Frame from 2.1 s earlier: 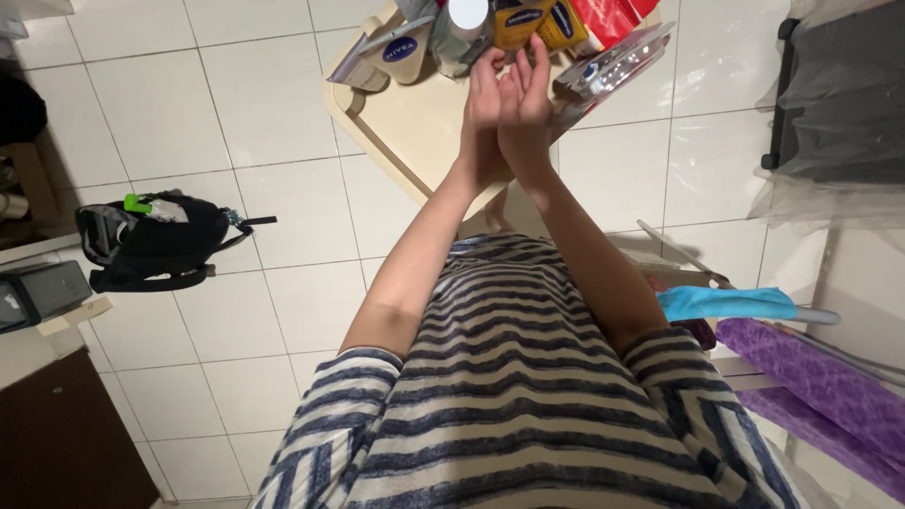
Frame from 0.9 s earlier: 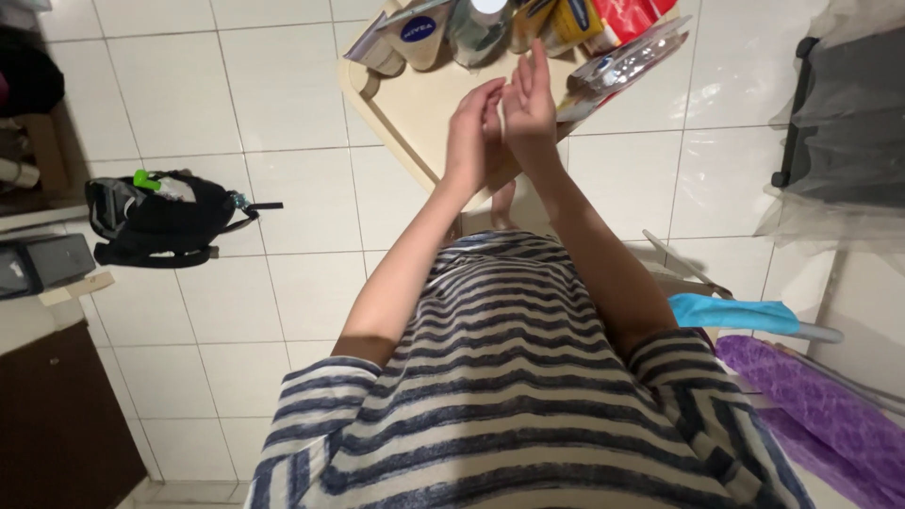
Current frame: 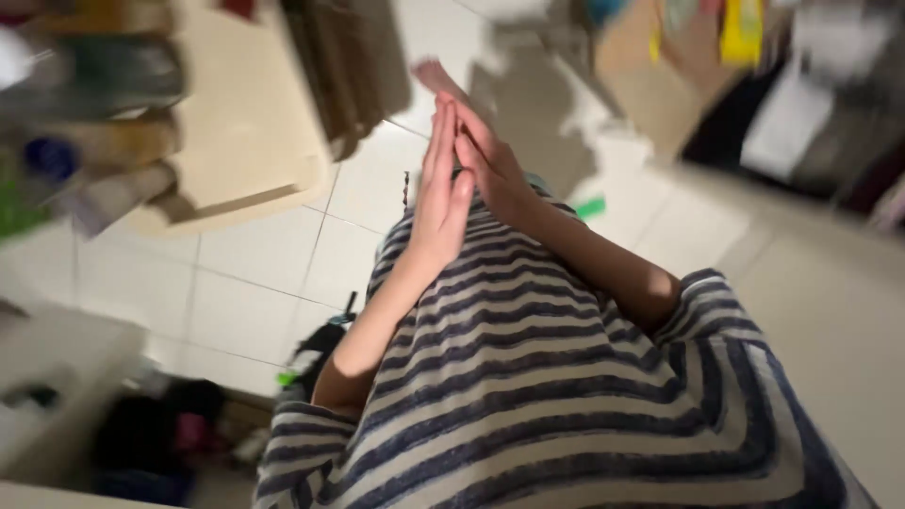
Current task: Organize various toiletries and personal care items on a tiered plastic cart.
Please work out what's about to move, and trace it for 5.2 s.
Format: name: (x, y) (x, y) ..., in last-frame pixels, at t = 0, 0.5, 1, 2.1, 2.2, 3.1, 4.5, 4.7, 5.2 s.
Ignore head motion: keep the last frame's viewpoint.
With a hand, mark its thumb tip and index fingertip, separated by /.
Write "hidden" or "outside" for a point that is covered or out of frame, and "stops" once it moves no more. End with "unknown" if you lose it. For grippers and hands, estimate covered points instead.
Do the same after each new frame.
green carton: (588, 209) (588, 209) (588, 209) (612, 196) (623, 198) (552, 341) (115, 3) outside outside
left hand: (467, 170)/(448, 107) (612, 247)/(613, 222) (626, 235)/(618, 225) (606, 194)/(600, 190) (616, 197)/(607, 193) (543, 357)/(520, 330) (180, 50)/(153, 51) (175, 51)/(159, 45) (214, 55)/outside
right hand: (460, 140)/(447, 95) (632, 256)/(622, 230) (621, 245)/(618, 240) (607, 203)/(612, 203) (621, 209)/(628, 207) (556, 346)/(559, 313) (171, 76)/(103, 24) (181, 58)/(133, 6) (203, 63)/outside

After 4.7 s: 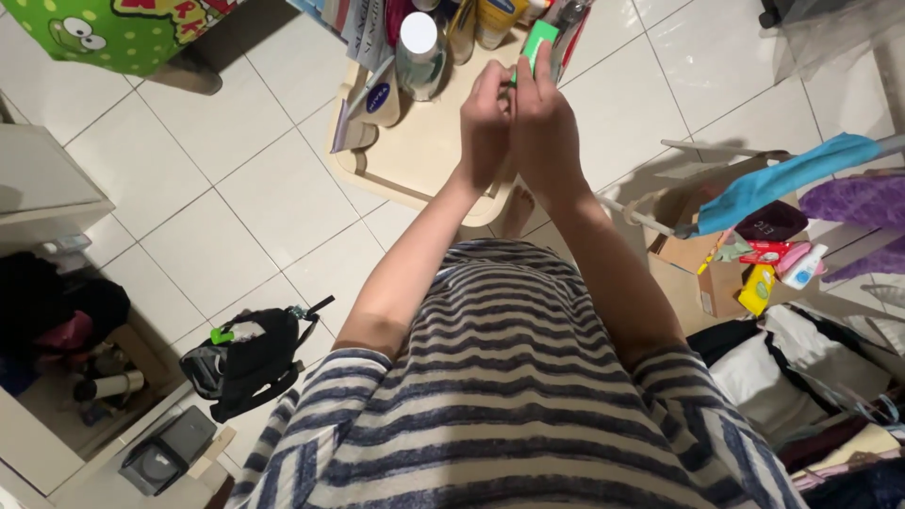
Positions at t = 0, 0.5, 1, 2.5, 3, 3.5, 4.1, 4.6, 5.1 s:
small white bottle with blue label: (803, 266) (803, 266) (803, 266) (803, 266) (807, 259) (808, 249) (846, 260) (856, 307) (683, 311)
small white bottle: hidden hidden hidden hidden hidden hidden (849, 249) (824, 289) (645, 311)
left hand: (518, 87)/(513, 79) (520, 100)/(521, 50) (517, 97)/(520, 43) (823, 296)/(857, 285) (826, 260)/(825, 249) unknown
right hand: (516, 92)/(524, 55) (520, 101)/(532, 57) (505, 104)/(539, 52) (828, 293)/(841, 287) (810, 264)/(830, 263) (820, 241)/(822, 244) (855, 249)/(861, 251) (862, 306)/(871, 298) (693, 324)/(686, 307)

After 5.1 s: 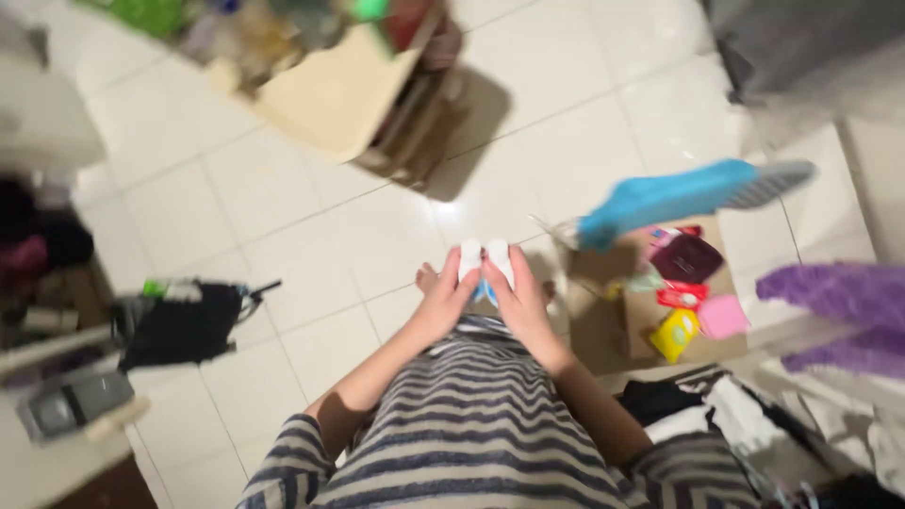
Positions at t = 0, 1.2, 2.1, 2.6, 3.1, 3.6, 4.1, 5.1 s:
small white bottle with blue label: (498, 264) hidden hidden outside stops
small white bottle: (470, 264) (329, 24) (358, 0) stops
peach Laneige box: hidden hidden hidden hidden hidden hidden (683, 334) (659, 322)
left hand: (476, 274)/(472, 252) (315, 15)/outside (336, 7)/outside (331, 30)/outside (300, 62)/(349, 22) (485, 242)/(528, 222) (634, 348)/(642, 335) (632, 318)/(658, 312)
right hand: (489, 265)/(492, 254) outside outside (317, 3)/outside (330, 69)/(365, 28) (508, 256)/(540, 237) (639, 353)/(642, 343) (638, 323)/(665, 320)

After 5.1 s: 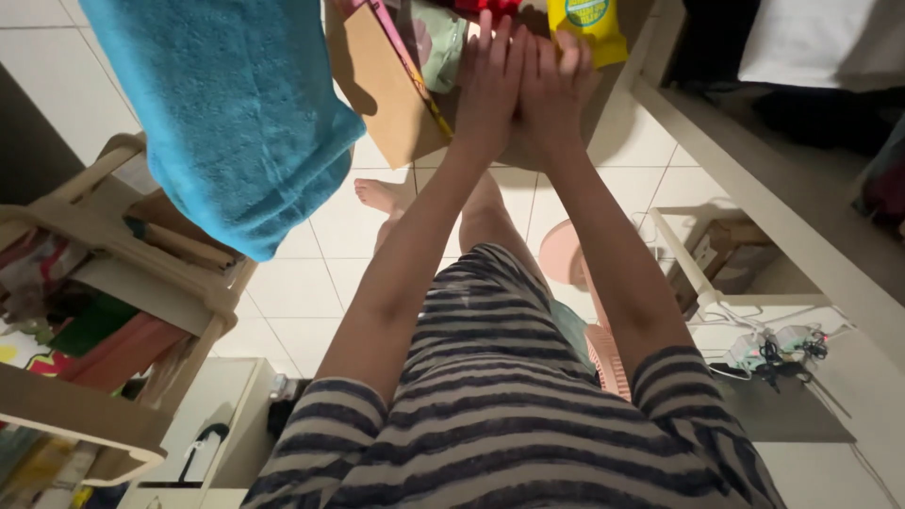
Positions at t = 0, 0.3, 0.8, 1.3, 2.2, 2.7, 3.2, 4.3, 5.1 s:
peach Laneige box: (520, 71) (514, 98) (535, 116) (422, 264) outside outside outside outside outside
left hand: (511, 79)/(519, 28) (517, 135)/(519, 90) (532, 137)/(492, 96) (424, 297)/(373, 219) outside outside outside outside outside
right hand: (515, 91)/(532, 37) (519, 137)/(545, 91) (516, 155)/(566, 137) (456, 299)/(454, 230) outside outside outside outside outside

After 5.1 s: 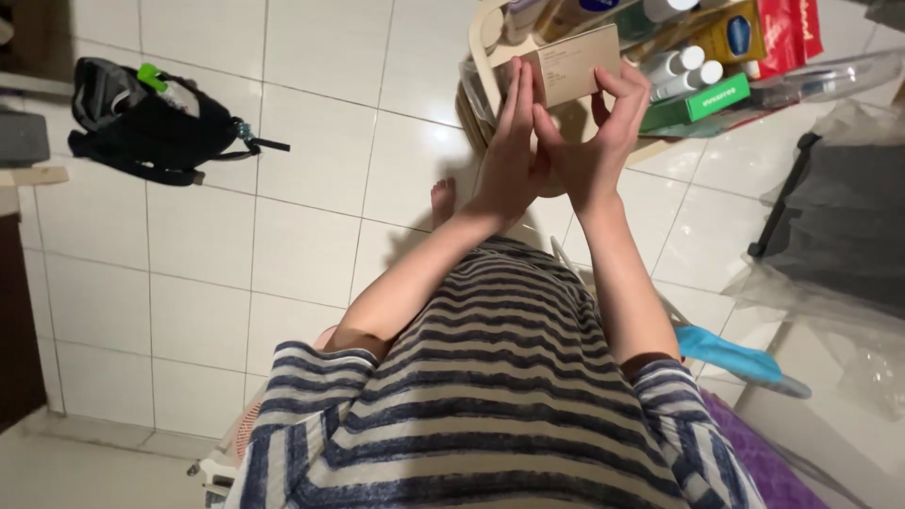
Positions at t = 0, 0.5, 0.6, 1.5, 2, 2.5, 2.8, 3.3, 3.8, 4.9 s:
peach Laneige box: (577, 66) (636, 82) (644, 82) (637, 68) stops
yellow wipes pack: (615, 416) (615, 416) (615, 416) (615, 416) (615, 416) (615, 416) (615, 416) (615, 416) (604, 422) (593, 396)
pale green tissue pack: (621, 385) (621, 385) (621, 385) (621, 385) (621, 385) (621, 385) (621, 385) (621, 385) (621, 385) (591, 406)
left hand: (546, 144)/(523, 67) (604, 125)/(614, 51) (621, 126)/(632, 44) (650, 122)/(669, 59) (649, 138)/(688, 86) (609, 350)/(641, 362) (590, 416)/(621, 424) (598, 411)/(603, 405) (590, 412)/(584, 402) (600, 392)/(592, 379)
right hand: (536, 109)/(599, 73) (621, 122)/(690, 72) (634, 118)/(702, 72) (647, 117)/(715, 78) (645, 136)/(693, 107) (605, 352)/(602, 344) (604, 420)/(603, 412) (603, 429)/(610, 437) (604, 425)/(599, 420) (584, 403)/(584, 403)

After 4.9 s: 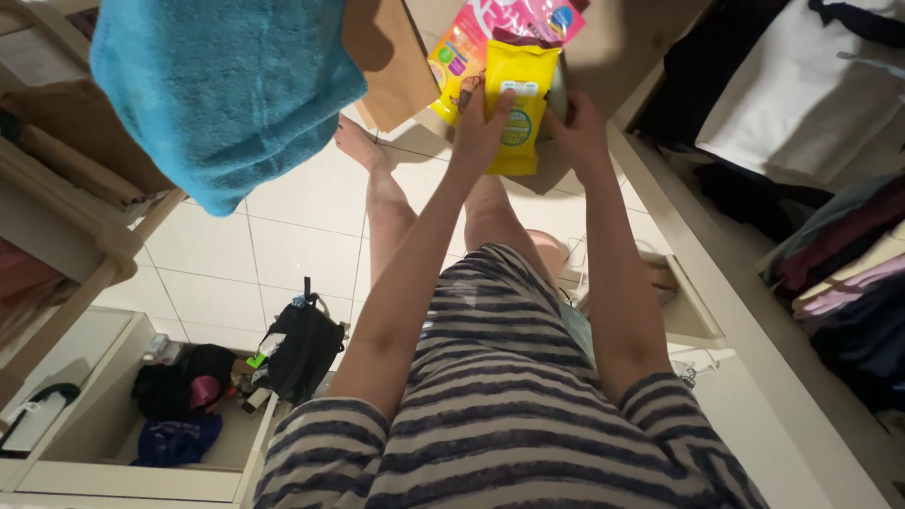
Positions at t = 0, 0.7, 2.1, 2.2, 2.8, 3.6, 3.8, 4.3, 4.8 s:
yellow wipes pack: (515, 107) (514, 135) (132, 304) (27, 387) outside outside outside outside outside
pale green tissue pack: (557, 93) (518, 62) (177, 335) (72, 381) hidden hidden hidden hidden outside
red wipes pack: hidden hidden (325, 243) (275, 283) outside outside outside outside outside
left hand: (509, 90)/(498, 81) (515, 73)/(503, 50) (235, 340)/(205, 261) (159, 417)/(121, 340) outside outside outside outside outside
right hand: (543, 110)/(557, 95) (546, 93)/(553, 82) (237, 349)/(233, 267) (169, 410)/(162, 331) outside outside outside outside outside

